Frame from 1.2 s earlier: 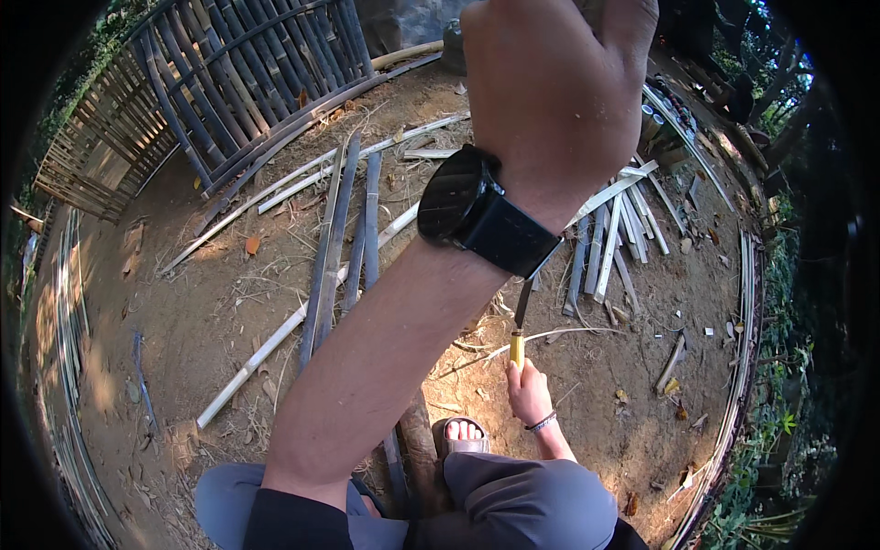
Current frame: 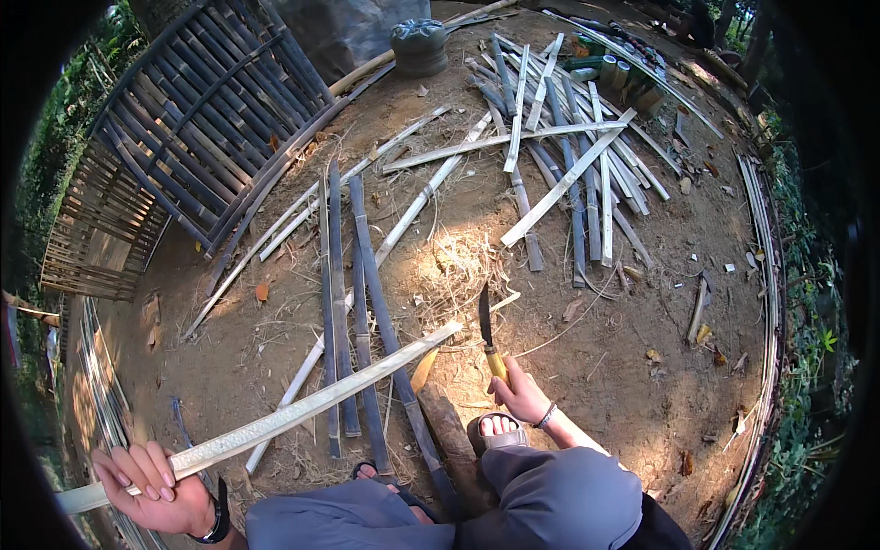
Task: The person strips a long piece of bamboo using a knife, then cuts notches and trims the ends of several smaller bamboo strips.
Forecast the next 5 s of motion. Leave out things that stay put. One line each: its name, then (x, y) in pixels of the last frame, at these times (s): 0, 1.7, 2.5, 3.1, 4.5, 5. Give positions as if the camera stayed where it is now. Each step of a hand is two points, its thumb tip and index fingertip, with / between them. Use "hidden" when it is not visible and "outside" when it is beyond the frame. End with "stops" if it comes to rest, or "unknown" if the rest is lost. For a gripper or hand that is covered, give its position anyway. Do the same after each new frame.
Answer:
long flat bamboo strip: (268, 426) (243, 393) (277, 434) (282, 431) (235, 354) (292, 325)
knife with yellow handle: (490, 346) (475, 292) (588, 278) (498, 354) (488, 357) (487, 350)
left hand: (99, 465)/(127, 482) (94, 520)/(120, 536) (105, 481)/(131, 500) (110, 463)/(141, 481) (30, 333)/(104, 297) unknown
right hand: (495, 377)/(500, 367) (486, 301)/(507, 301) (582, 293)/(589, 302) (508, 369)/(518, 364) (499, 374)/(511, 371) (490, 370)/(501, 362)

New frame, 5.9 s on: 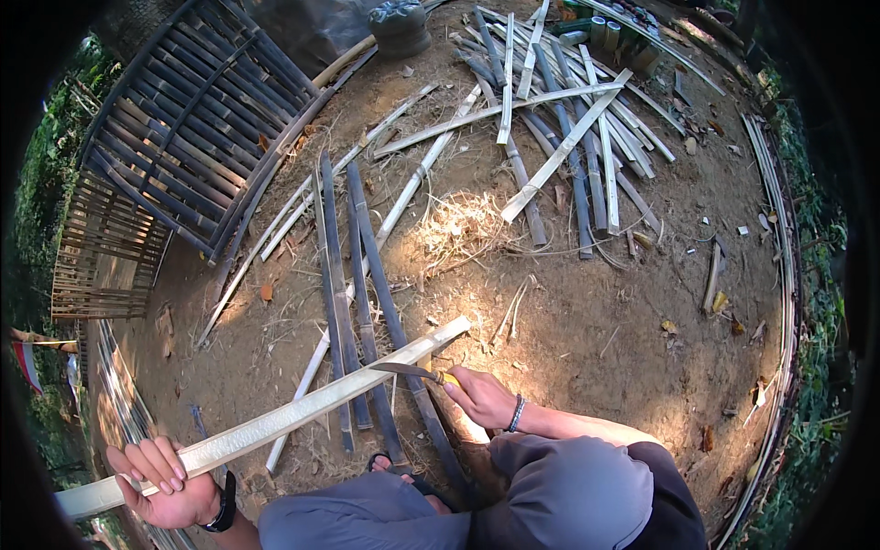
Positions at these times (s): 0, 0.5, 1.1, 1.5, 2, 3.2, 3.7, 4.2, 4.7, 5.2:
knife with yellow handle: (433, 375) (464, 346) (461, 348) (439, 361) (446, 353) (484, 342) (475, 340) (476, 346) (494, 345) (491, 345)
right hand: (450, 385)/(458, 376) (466, 364)/(477, 365) (462, 366)/(474, 365) (454, 368)/(471, 369) (460, 362)/(474, 357) (484, 355)/(496, 353) (484, 359)/(496, 354) (480, 360)/(495, 355) (494, 360)/(507, 356) (492, 361)/(508, 359)

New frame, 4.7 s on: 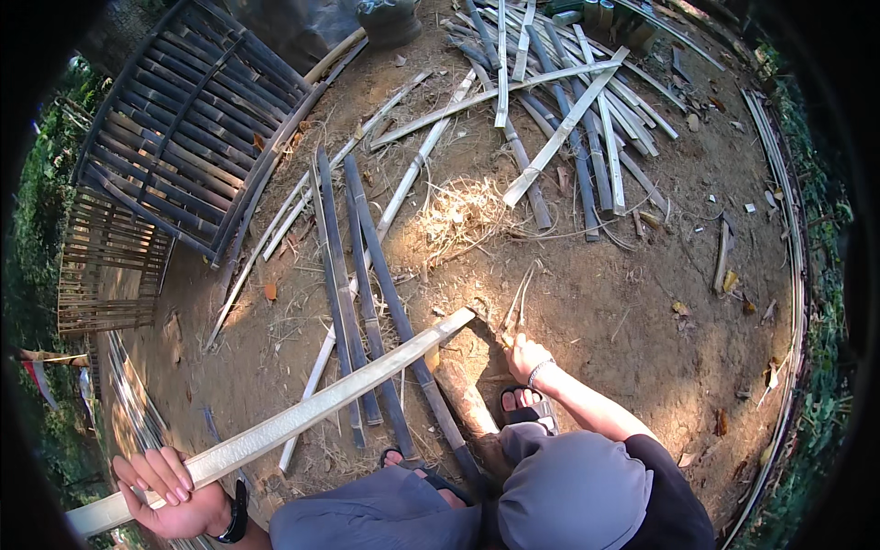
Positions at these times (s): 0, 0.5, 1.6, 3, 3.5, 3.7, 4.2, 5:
long flat bamboo strip: (278, 428) (275, 430) (277, 438) (280, 413) (293, 424) (301, 419) (307, 419) (316, 428)
knife with yellow handle: (500, 334) (498, 334) (485, 337) (463, 340) (508, 311) (534, 310) (476, 338) (485, 332)
left hand: (118, 481)/(141, 488) (120, 481)/(145, 490) (126, 494)/(149, 505) (129, 482)/(153, 474) (167, 529)/(159, 501) (150, 529)/(157, 506) (149, 546)/outside outside
right hand: (501, 350)/(514, 345) (499, 350)/(515, 348) (487, 358)/(500, 353) (480, 349)/(491, 349) (512, 321)/(516, 333) (535, 320)/(531, 333) (486, 353)/(499, 349) (495, 341)/(507, 342)

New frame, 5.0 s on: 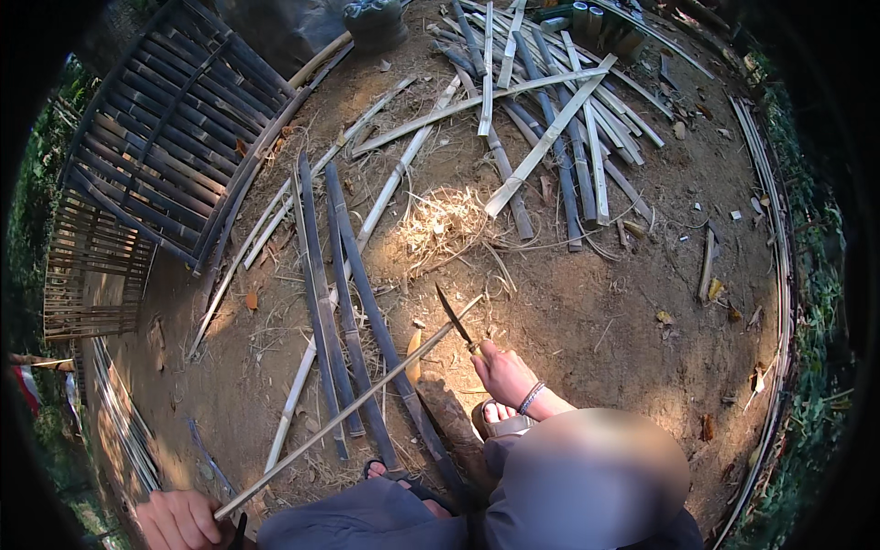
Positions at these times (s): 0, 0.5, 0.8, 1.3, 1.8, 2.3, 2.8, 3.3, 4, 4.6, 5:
long flat bamboo strip: (300, 450) (298, 447) (298, 451) (297, 448) (291, 450) (297, 455) (294, 455) (305, 457) (296, 448) (287, 419) (288, 419)
knife with yellow handle: (470, 345) (486, 339) (484, 341) (473, 349) (484, 337) (464, 352) (461, 350) (491, 333) (459, 344) (454, 337) (463, 336)
left hand: outside outside outside outside outside outside outside outside outside (113, 510)/(160, 517) (113, 511)/(162, 520)
right hand: (481, 354)/(493, 356) (492, 342)/(489, 356) (485, 353)/(489, 367) (479, 355)/(485, 370) (484, 351)/(492, 359) (479, 362)/(490, 357) (481, 365)/(485, 360) (499, 352)/(505, 349) (472, 357)/(483, 353) (471, 348)/(475, 345) (473, 344)/(476, 341)

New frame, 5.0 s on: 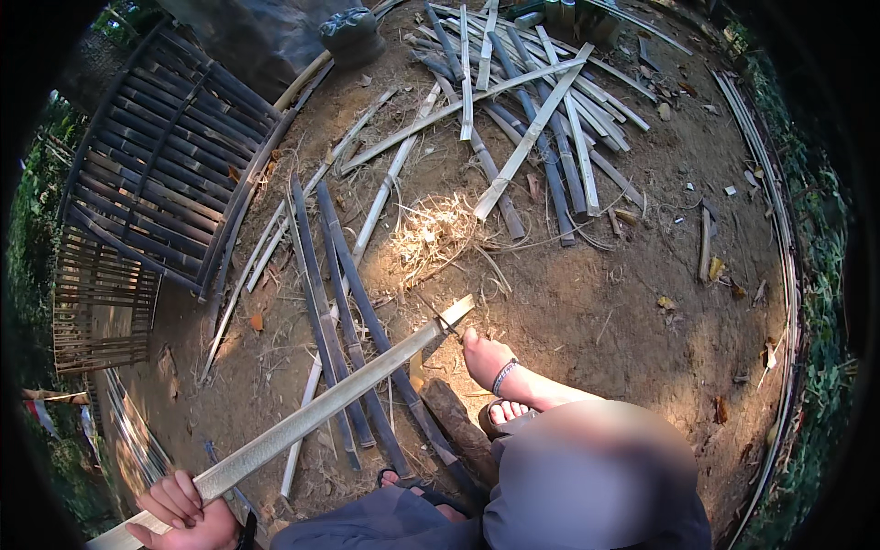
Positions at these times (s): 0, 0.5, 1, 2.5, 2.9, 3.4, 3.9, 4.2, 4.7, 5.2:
long flat bamboo strip: (289, 430) (288, 429) (281, 421) (277, 414) (275, 420) (274, 423) (150, 430) (44, 332) (47, 366) (42, 305)
knife with yellow handle: (458, 337) (483, 318) (454, 333) (484, 319) (468, 326) (479, 324) (462, 256) (240, 123) (124, 261) (109, 235)
left hand: (130, 525)/(176, 531) (129, 524)/(176, 530) (119, 492)/(163, 507) (118, 474)/(159, 490) (119, 480)/(159, 495) (118, 486)/(161, 500) (67, 428)/(114, 445) unknown
right hand: (469, 344)/(472, 341) (491, 331)/(494, 331) (467, 342)/(471, 338) (488, 338)/(492, 336) (488, 336)/(493, 335) (487, 343)/(494, 337) (461, 286)/(481, 272) (241, 248)/(271, 166) (151, 341)/(165, 285) (138, 317)/(136, 269)

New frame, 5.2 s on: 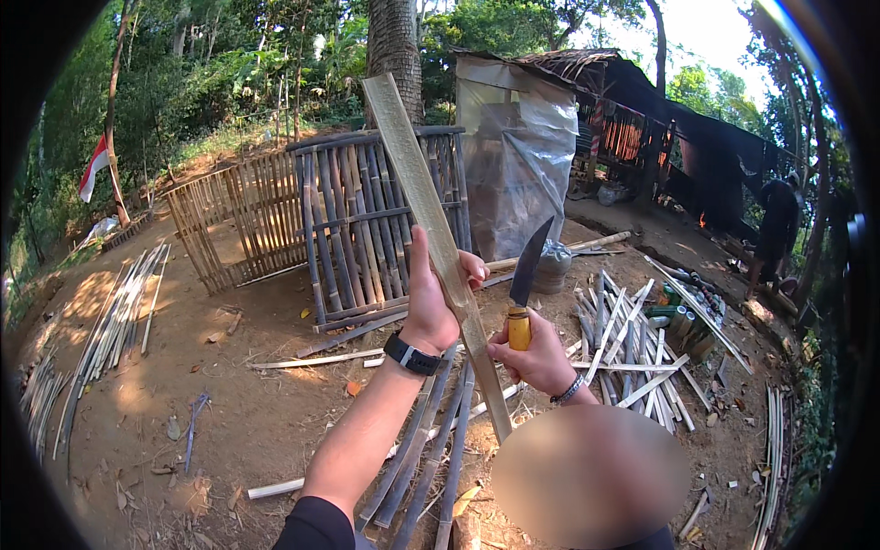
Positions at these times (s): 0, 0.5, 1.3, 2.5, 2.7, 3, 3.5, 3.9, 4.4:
long flat bamboo strip: (445, 261) (516, 258) (556, 298) (289, 267) (294, 269) (381, 301) (440, 414) (466, 432) (466, 438)
knife with yellow handle: (518, 308) (566, 286) (635, 300) (505, 398) (521, 386) (568, 422) (514, 512) (506, 519) (522, 516)
left hand: (406, 230)/(466, 277) (451, 250)/(457, 244) (469, 329)/(473, 319) (276, 212)/(280, 239) (268, 213)/(279, 240) (368, 252)/(380, 277) (425, 380)/(439, 414) (439, 386)/(451, 421) (437, 391)/(445, 428)
right hand: (490, 346)/(507, 330) (524, 304)/(542, 301) (602, 282)/(613, 295) (510, 401)/(495, 411) (526, 393)/(509, 400) (567, 429)/(560, 435) (519, 521)/(518, 521) (504, 524)/(504, 533) (513, 520)/(513, 534)

